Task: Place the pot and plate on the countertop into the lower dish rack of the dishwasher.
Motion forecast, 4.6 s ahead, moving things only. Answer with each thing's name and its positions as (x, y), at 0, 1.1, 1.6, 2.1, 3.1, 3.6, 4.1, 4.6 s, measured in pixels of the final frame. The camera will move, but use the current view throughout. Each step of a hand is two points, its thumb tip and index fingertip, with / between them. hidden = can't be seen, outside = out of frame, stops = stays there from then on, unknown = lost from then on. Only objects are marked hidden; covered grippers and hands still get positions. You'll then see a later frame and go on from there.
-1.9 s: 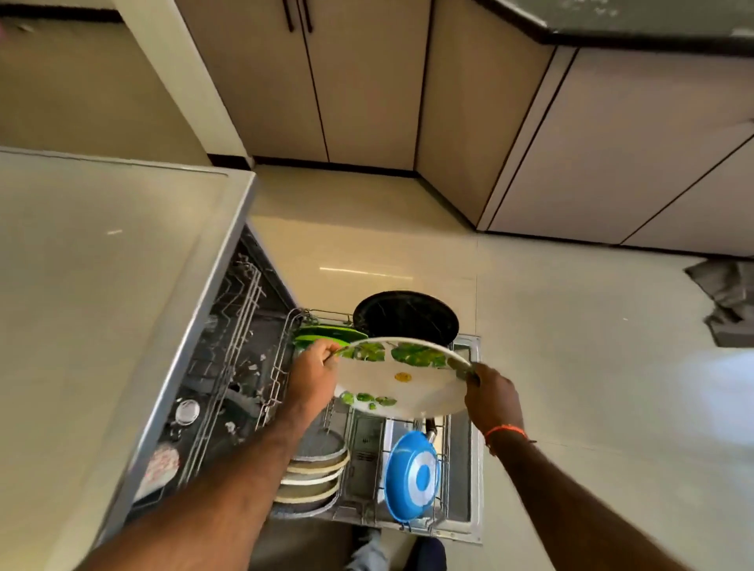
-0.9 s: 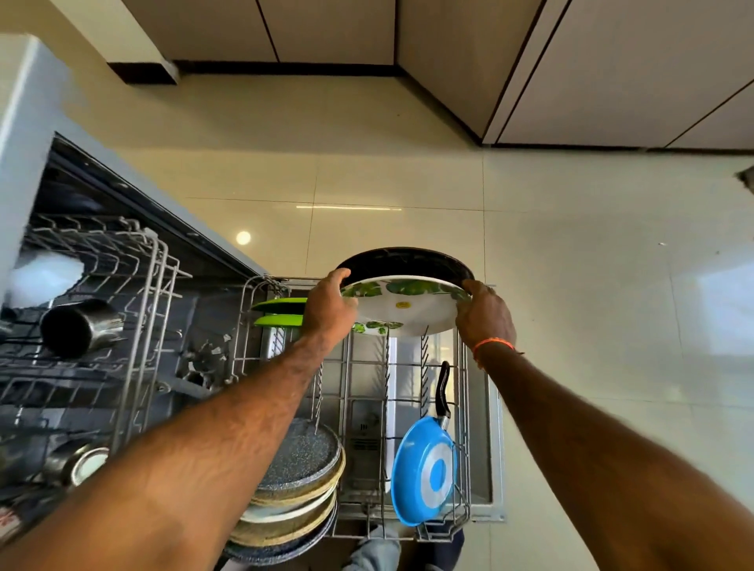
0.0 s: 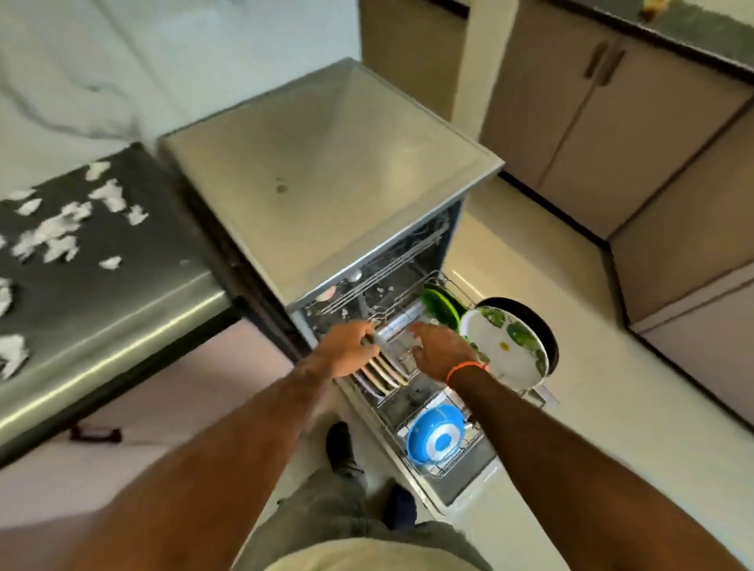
left hand: (375, 348)/(372, 333) outside outside outside unknown
right hand: (415, 348)/(410, 330) outside outside outside unknown

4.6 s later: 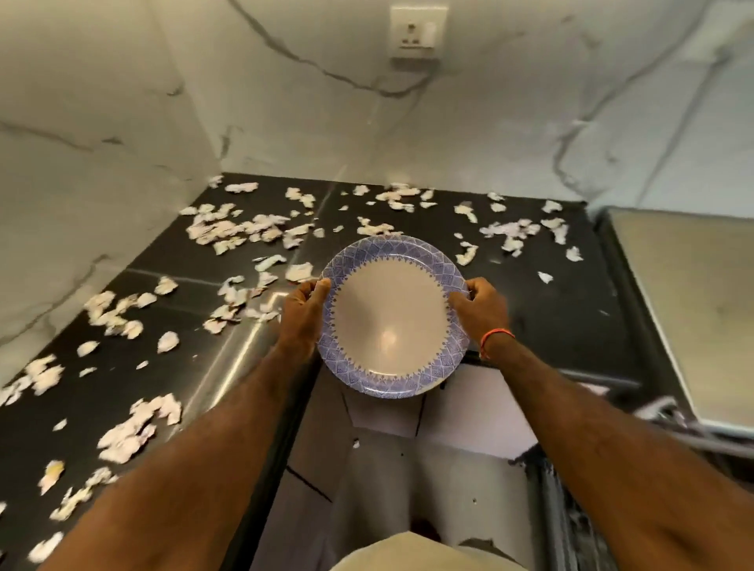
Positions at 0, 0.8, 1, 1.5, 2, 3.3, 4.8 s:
white plate with blue patterned rim: (391, 316) (721, 489) outside outside outside outside outside
left hand: (329, 282)/(335, 291) (735, 427)/(749, 431) outside outside outside outside outside
right hand: (451, 293)/(458, 296) outside outside outside outside outside outside

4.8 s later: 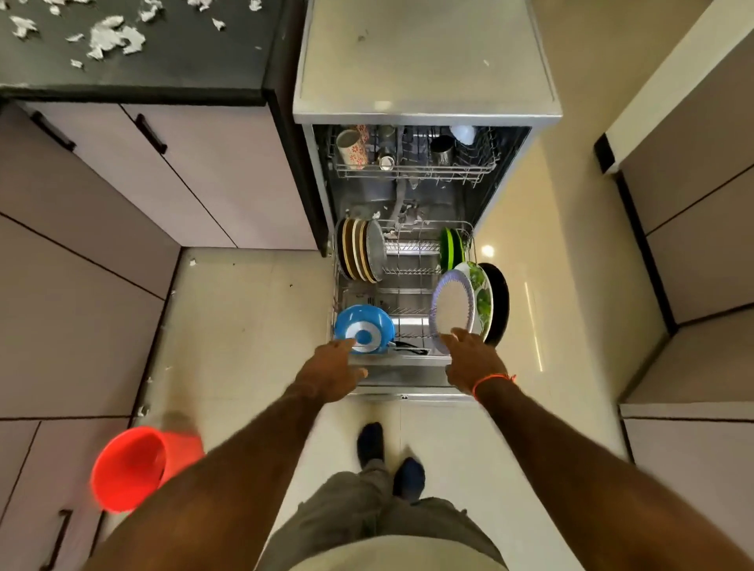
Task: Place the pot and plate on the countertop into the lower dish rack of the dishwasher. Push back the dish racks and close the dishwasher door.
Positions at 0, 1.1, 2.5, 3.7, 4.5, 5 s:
lower wire dish rack: (406, 288) (403, 258) (402, 203) hidden (406, 204) (406, 204)
stainless steel dishwasher door: (406, 339) (406, 339) (406, 339) (402, 311) (407, 304) (415, 255)
left hand: (368, 370)/(353, 343) (375, 326)/(382, 318) (395, 258)/(385, 226) (400, 407)/(389, 373) (398, 390)/(390, 349) (411, 268)/(403, 220)
right hand: (453, 368)/(444, 336) (430, 321)/(418, 306) (423, 226)/(418, 205) (429, 383)/(463, 397) (445, 349)/(446, 363) (442, 231)/(471, 210)

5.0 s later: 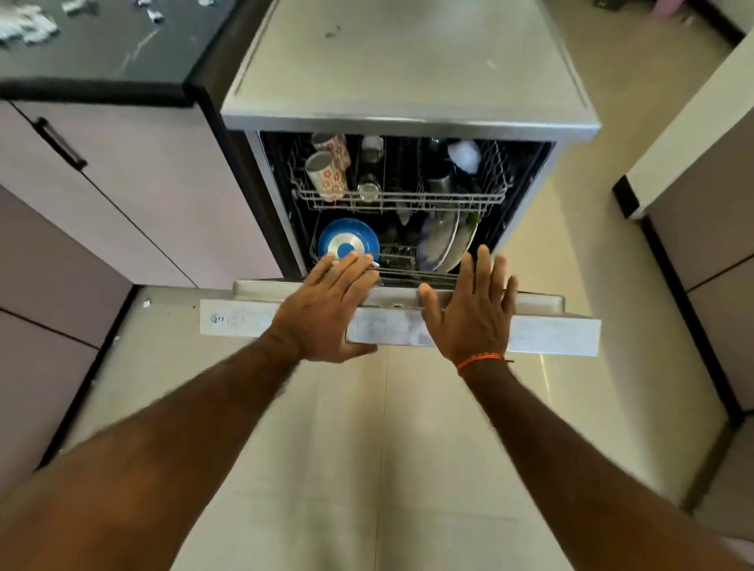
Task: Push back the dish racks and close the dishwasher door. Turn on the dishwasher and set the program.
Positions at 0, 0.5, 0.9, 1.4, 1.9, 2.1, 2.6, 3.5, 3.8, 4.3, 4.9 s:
stainless steel dishwasher door: (398, 316) (401, 214) (402, 214) (405, 213) (395, 209) (403, 203) stops
left hand: (378, 345)/(370, 272) (389, 179)/(362, 94) (377, 149)/(366, 101) (378, 139)/(366, 107) (371, 131)/(364, 109) (377, 117)/(362, 112) outside outside outside outside outside
right hand: (427, 291)/(471, 262) (403, 169)/(444, 102) (421, 150)/(436, 109) (423, 146)/(437, 119) (400, 131)/(432, 114) (406, 117)/(433, 114) (387, 25)/outside outside outside outside (317, 5)/outside

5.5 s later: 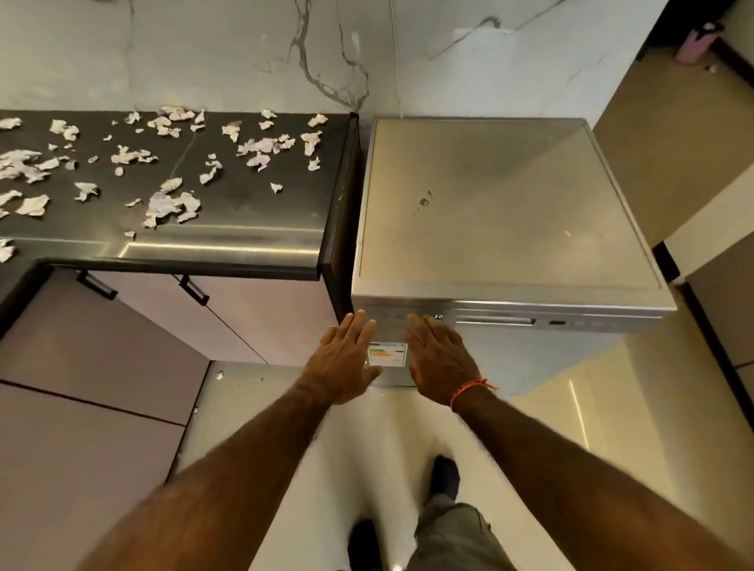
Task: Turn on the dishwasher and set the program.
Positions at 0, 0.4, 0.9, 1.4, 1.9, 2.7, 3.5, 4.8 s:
left hand: (383, 368)/(370, 318) (355, 371)/(349, 324) (353, 373)/(346, 329) (369, 381)/(364, 336) (376, 385)/(371, 339) stops
right hand: (415, 369)/(410, 335) (391, 366)/(383, 332) (393, 380)/(382, 327) (401, 383)/(402, 337) (402, 381)/(401, 335) (387, 384)/(386, 322) (397, 384)/(401, 325) (395, 385)/(396, 331)

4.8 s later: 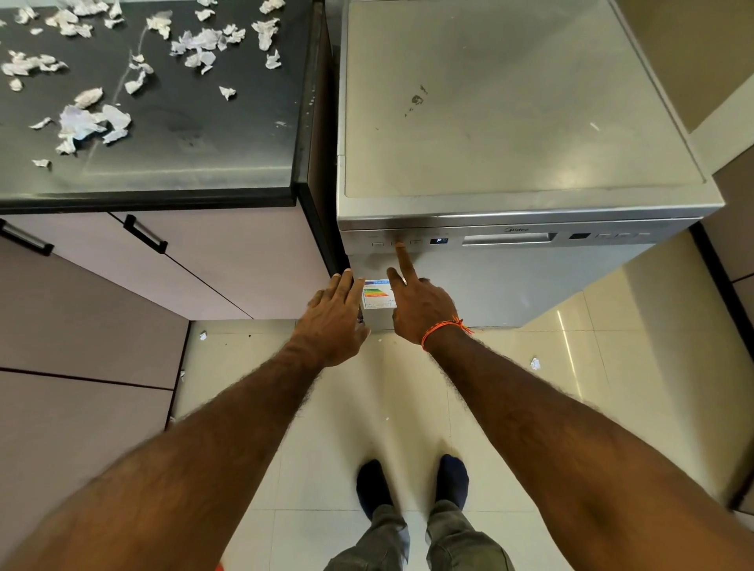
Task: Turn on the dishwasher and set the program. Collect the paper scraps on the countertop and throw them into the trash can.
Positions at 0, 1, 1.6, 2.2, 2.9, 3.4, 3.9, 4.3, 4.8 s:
left hand: (369, 327)/(359, 275) (573, 330)/(554, 277) (573, 321)/(555, 270) (565, 327)/(541, 272) (369, 326)/(309, 274) (185, 257)/(125, 213) (166, 169)/(124, 139) (162, 144)/(131, 121) (119, 88)/(103, 59)
right hand: (397, 323)/(393, 261) (610, 310)/(620, 263) (597, 308)/(602, 270) (601, 311)/(610, 264) (416, 303)/(398, 254) (243, 232)/(229, 190) (208, 154)/(220, 124) (182, 117)/(208, 83) (146, 67)/(161, 51)

